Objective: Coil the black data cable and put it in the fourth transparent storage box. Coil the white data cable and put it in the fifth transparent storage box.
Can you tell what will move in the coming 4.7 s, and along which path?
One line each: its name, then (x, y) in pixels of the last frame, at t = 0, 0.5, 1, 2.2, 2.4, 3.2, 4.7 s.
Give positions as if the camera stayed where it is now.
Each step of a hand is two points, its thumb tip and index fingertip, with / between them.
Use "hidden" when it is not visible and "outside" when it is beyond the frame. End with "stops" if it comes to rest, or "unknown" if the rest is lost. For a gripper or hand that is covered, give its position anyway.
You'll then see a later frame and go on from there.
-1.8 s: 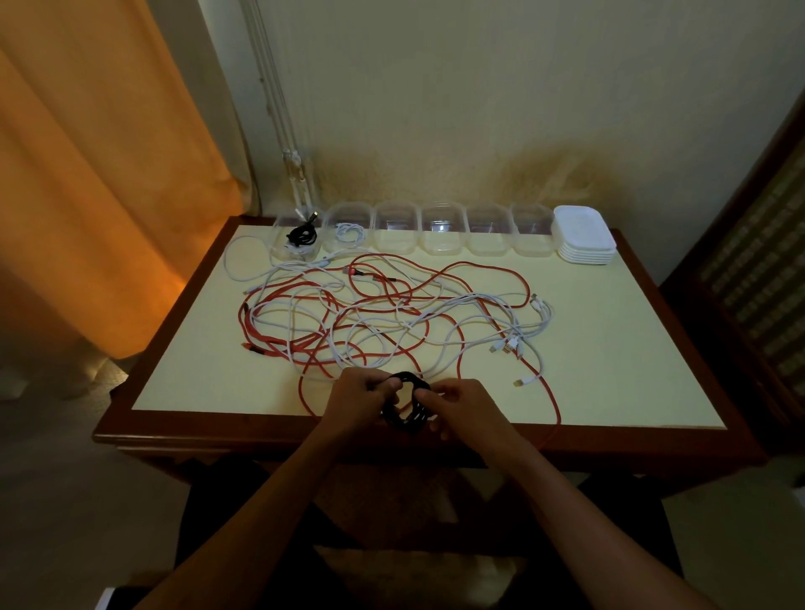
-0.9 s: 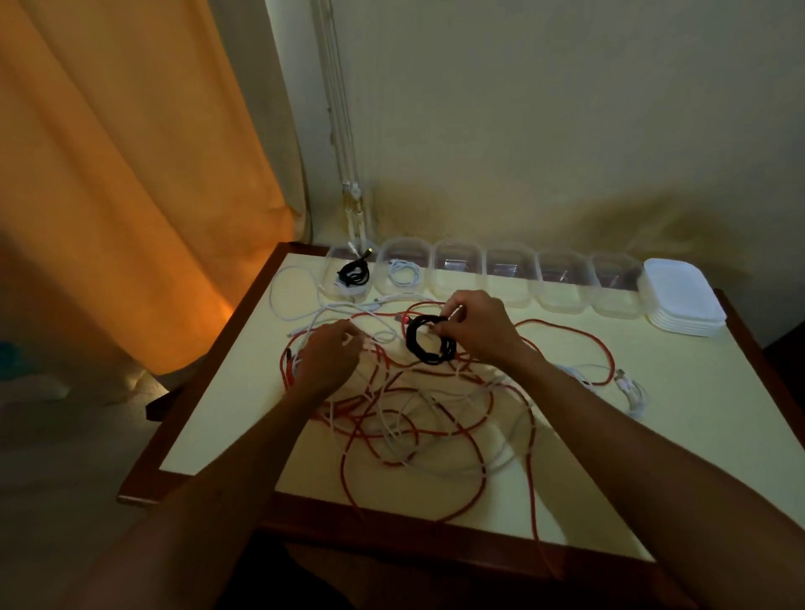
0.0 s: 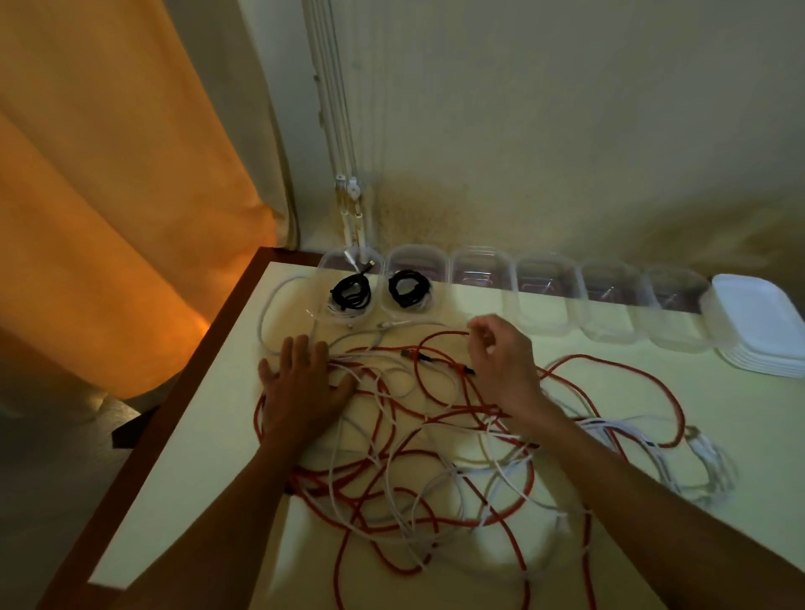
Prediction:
white data cable: (472, 478) (472, 478) (466, 457) (597, 395) (657, 345) (671, 315) (651, 244)
left hand: (357, 372)/(324, 345) (353, 408)/(323, 373) (463, 509)/(439, 472) (541, 463)/(543, 470) (637, 548)/(624, 546) (730, 502)/(734, 503) (638, 491)/(674, 489)
right hand: (475, 329)/(467, 325) (495, 418)/(480, 418) (519, 505)/(519, 488) (774, 472)/(765, 481) outside outside outside

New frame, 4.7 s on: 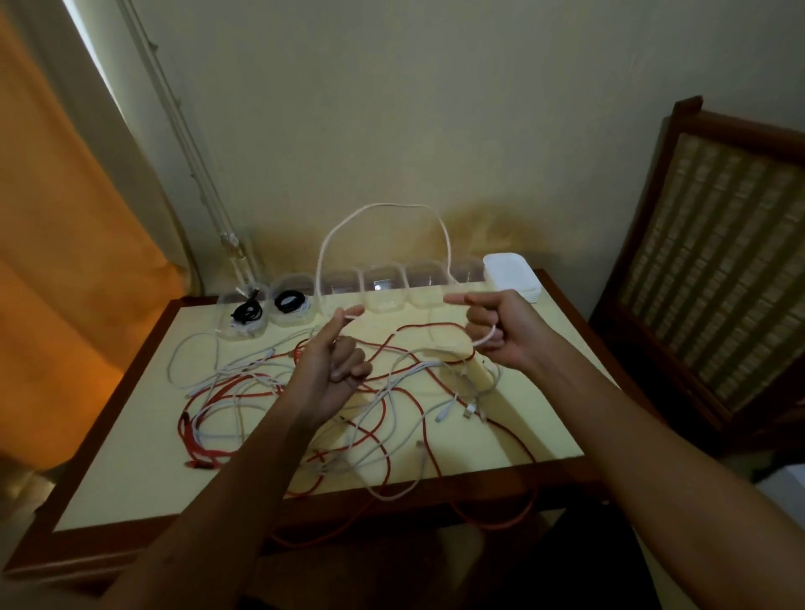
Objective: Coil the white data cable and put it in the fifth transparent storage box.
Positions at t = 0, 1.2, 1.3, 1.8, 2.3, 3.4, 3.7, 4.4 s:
white data cable: (390, 233) (409, 520) (408, 518) (386, 527) (381, 524) (399, 505) (395, 507) (373, 530)
left hand: (347, 314)/(367, 314) (349, 556)/(319, 512) (352, 544)/(318, 488) (353, 514)/(364, 548) (356, 477)/(364, 469) (357, 472)/(374, 472) (359, 456)/(378, 450) (323, 442)/(324, 433)
right hand: (466, 305)/(445, 303) (435, 535)/(438, 535) (423, 540)/(432, 548) (391, 489)/(381, 490) (389, 501)/(397, 487) (405, 402)/(390, 397) (409, 393)/(401, 389) (368, 523)/(349, 526)

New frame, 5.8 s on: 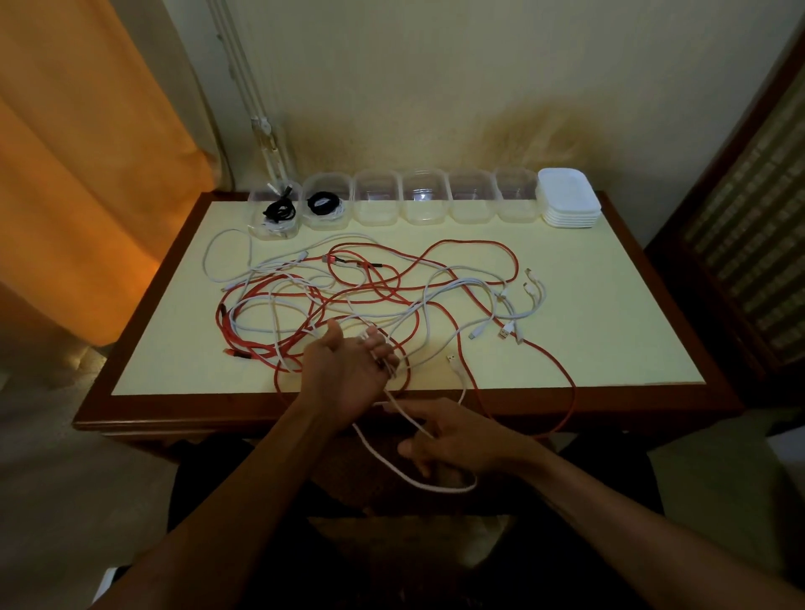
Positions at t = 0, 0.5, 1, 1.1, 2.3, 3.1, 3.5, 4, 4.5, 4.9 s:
white data cable: (405, 421) (402, 387) (420, 387) (418, 392) (395, 394) (413, 398) (421, 394) (422, 385) (402, 379) (403, 389)
left hand: (336, 321)/(376, 330) (382, 314)/(384, 325) (413, 349)/(428, 381) (414, 358)/(429, 386) (384, 343)/(411, 381) (410, 360)/(404, 376) (416, 342)/(416, 376) (419, 347)/(418, 356) (395, 354)/(387, 351) (396, 386)/(391, 352)
right hand: (400, 443)/(373, 403) (428, 347)/(409, 362) (423, 342)/(429, 353) (422, 345)/(428, 356) (405, 369)/(400, 374) (427, 360)/(412, 368) (422, 380)/(413, 386) (425, 371)/(418, 346) (424, 367)/(421, 374) (429, 367)/(419, 393)

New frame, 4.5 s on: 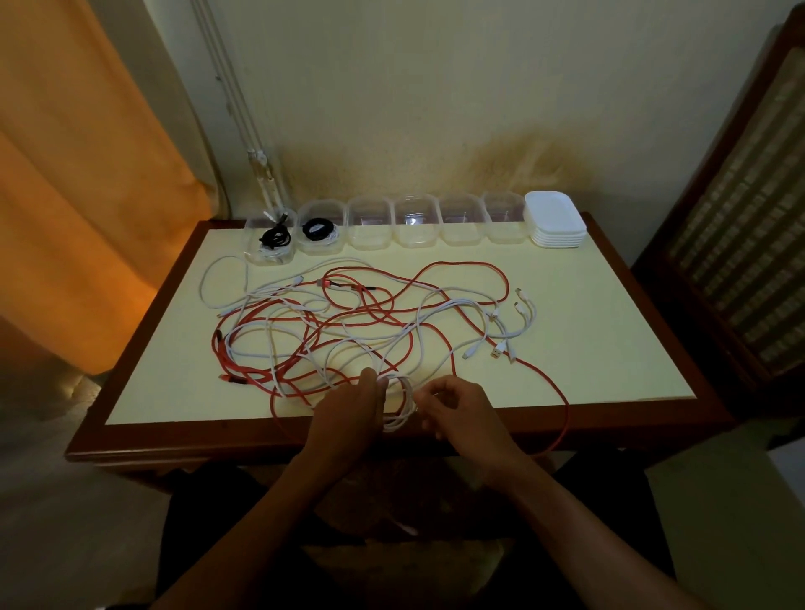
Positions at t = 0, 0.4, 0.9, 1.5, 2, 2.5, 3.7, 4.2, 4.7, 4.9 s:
white data cable: (396, 401) (397, 411) (409, 404) (404, 425) (401, 417) (412, 410) (402, 412) (403, 417) (397, 408) (397, 401)
left hand: (388, 376)/(381, 373) (391, 408)/(385, 374) (396, 371)/(406, 397) (413, 393)/(404, 380) (408, 400)/(404, 422) (406, 404)/(415, 415) (382, 439)/(401, 411) (394, 412)/(406, 421) (392, 385)/(388, 387) (396, 379)/(384, 387)
right hand: (417, 389)/(414, 395) (422, 388)/(413, 414) (429, 389)/(421, 388) (422, 413)/(405, 398) (411, 418)/(406, 390) (416, 412)/(413, 404) (421, 415)/(410, 410) (418, 417)/(413, 403) (410, 412)/(415, 401) (409, 402)/(413, 392)

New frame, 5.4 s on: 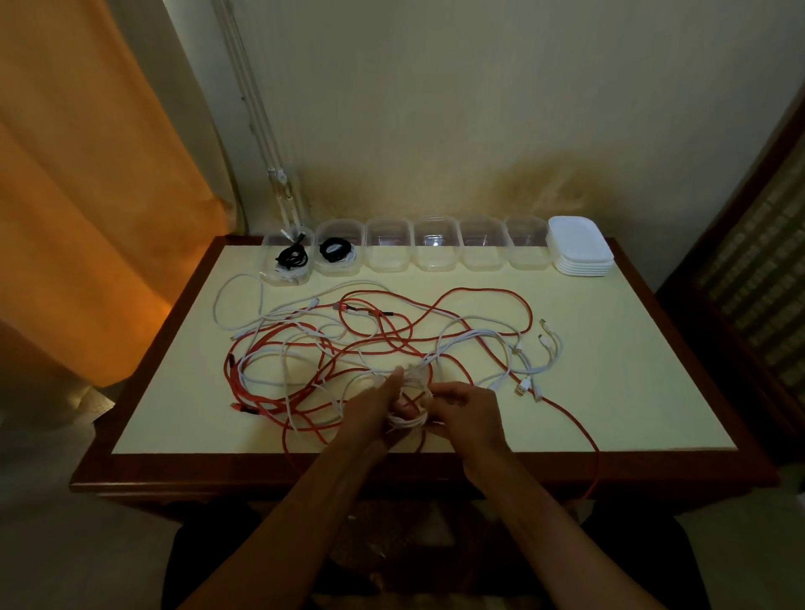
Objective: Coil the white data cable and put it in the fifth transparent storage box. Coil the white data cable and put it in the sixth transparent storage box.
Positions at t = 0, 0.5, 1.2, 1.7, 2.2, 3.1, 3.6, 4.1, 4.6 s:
white data cable: (407, 402) (403, 319) (392, 231) (387, 253) stops
white data cable: hidden (373, 420) (373, 420) (373, 420) (373, 420) (375, 414) (373, 385) (391, 350) (399, 247)
left hand: (404, 370)/(407, 392) (362, 305)/(355, 310) (356, 324)/(342, 302) (354, 323)/(341, 302) (345, 315)/(339, 301) (354, 437)/(356, 438) (358, 391)/(362, 393) (350, 381)/(352, 390) (340, 292)/(347, 315)
right hand: (423, 399)/(421, 387) (418, 318)/(418, 311) (407, 216)/(396, 216) (382, 259)/(378, 248) (405, 394)/(393, 387) (414, 433)/(401, 416) (393, 416)/(388, 389) (446, 339)/(437, 343) (464, 215)/(467, 229)

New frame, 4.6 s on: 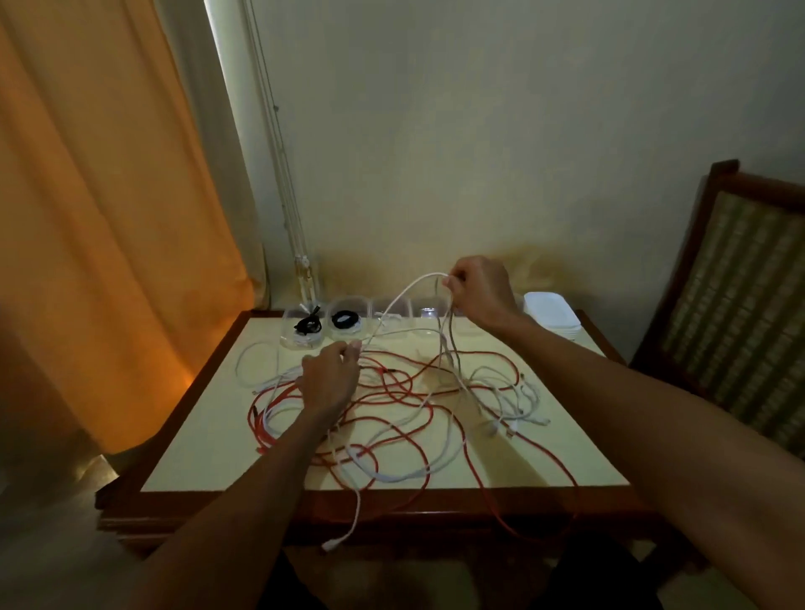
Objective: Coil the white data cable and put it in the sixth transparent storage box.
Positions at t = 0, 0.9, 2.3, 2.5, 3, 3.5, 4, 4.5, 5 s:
white data cable: (400, 308) (426, 277) (444, 535) (434, 546) (418, 539) (434, 518) (416, 519) (409, 524) (407, 539)
left hand: (355, 335)/(359, 357) (379, 260)/(379, 265) (428, 493)/(436, 513) (427, 505)/(437, 524) (410, 484)/(416, 511) (413, 488)/(422, 517) (394, 477)/(416, 484) (404, 476)/(413, 455) (371, 489)/(382, 494)
right hand: (447, 278)/(450, 288) (498, 309)/(486, 309) (453, 500)/(440, 492) (451, 503)/(444, 512) (435, 488)/(433, 506) (467, 447)/(455, 457) (424, 467)/(421, 488) (419, 496)/(416, 519) (420, 510)/(411, 536)

